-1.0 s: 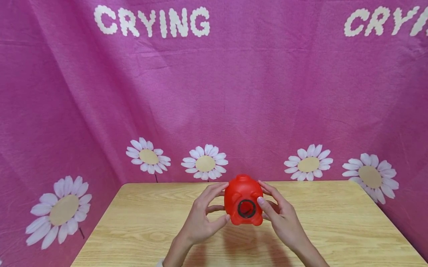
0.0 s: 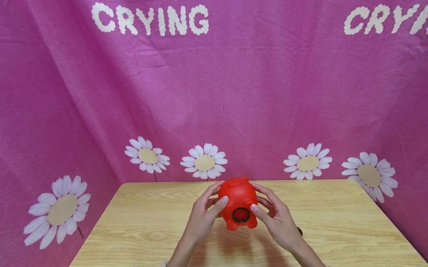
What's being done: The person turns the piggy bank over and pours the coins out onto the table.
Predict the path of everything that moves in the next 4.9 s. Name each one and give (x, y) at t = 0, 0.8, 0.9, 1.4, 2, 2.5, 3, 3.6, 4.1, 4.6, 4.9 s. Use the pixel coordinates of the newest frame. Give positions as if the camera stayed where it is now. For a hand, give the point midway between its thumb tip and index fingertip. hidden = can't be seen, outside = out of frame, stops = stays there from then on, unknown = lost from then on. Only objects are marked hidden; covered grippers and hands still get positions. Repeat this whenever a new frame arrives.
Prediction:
left hand: (229, 187) (232, 191) (232, 191) (230, 192) (232, 192) (233, 196) (233, 198) (233, 197) stops
right hand: (251, 192) (253, 192) (251, 192) (250, 196) (250, 197) (253, 202) (253, 200) (253, 198) stops

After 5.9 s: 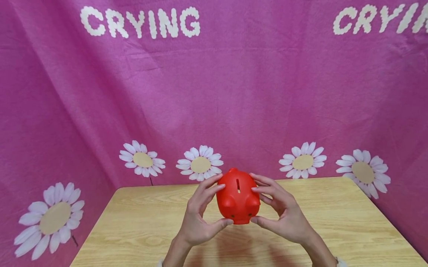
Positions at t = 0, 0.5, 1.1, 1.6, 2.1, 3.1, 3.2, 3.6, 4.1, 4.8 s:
red piggy bank: (237, 196) (237, 196) (237, 203) (237, 205) (236, 204) (237, 193) (237, 193) (237, 192) (237, 203) (235, 211)
left hand: (232, 200) (231, 198) (230, 191) (230, 191) (230, 191) (230, 203) (229, 205) (230, 200) (230, 190) (229, 194)
right hand: (253, 202) (252, 200) (249, 192) (248, 193) (247, 193) (253, 203) (255, 205) (252, 201) (248, 190) (246, 195)

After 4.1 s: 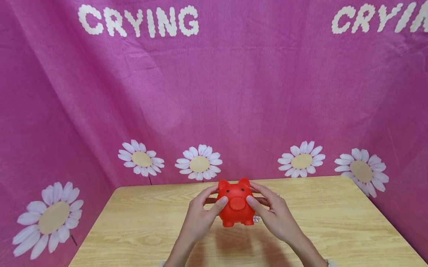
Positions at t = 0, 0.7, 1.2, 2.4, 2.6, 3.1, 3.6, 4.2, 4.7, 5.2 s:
red piggy bank: (235, 202) (234, 210) (235, 204) (237, 193) stops
right hand: (247, 189) (245, 194) (246, 191) (252, 195) (252, 196) (252, 196) (250, 192) stops

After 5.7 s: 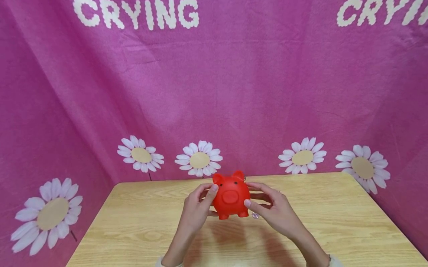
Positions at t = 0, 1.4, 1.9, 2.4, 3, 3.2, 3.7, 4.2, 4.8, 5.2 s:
left hand: (221, 183) (225, 190) (224, 188) (225, 183) (226, 187) (226, 186) (227, 184) (226, 196) (225, 187) (226, 185)
right hand: (246, 191) (252, 191) (251, 191) (250, 186) (248, 188) (248, 188) (250, 186) (256, 197) (252, 187) (248, 187)

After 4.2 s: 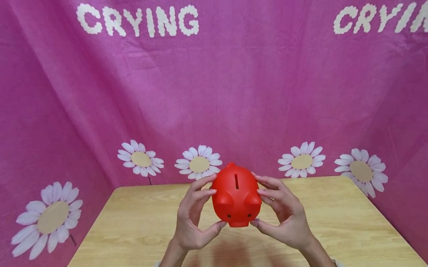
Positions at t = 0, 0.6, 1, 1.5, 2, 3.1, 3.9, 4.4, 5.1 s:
red piggy bank: (236, 195) (234, 197) (234, 201) (234, 207) (235, 201) (234, 193) (235, 193) (234, 194) (233, 204)
left hand: (224, 200) (224, 191) stops
right hand: (254, 201) (251, 191) (247, 191) (246, 193) (247, 191) (252, 192) (251, 194) (250, 189) (248, 192)

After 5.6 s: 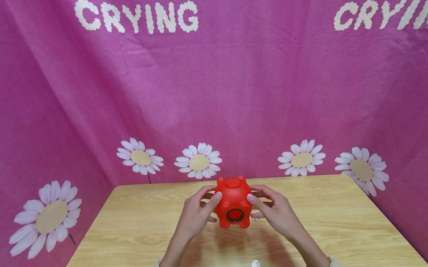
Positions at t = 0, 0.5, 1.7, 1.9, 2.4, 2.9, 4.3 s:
red piggy bank: (233, 202) (236, 201) (234, 192) (233, 204) (233, 204) (235, 189) (230, 209)

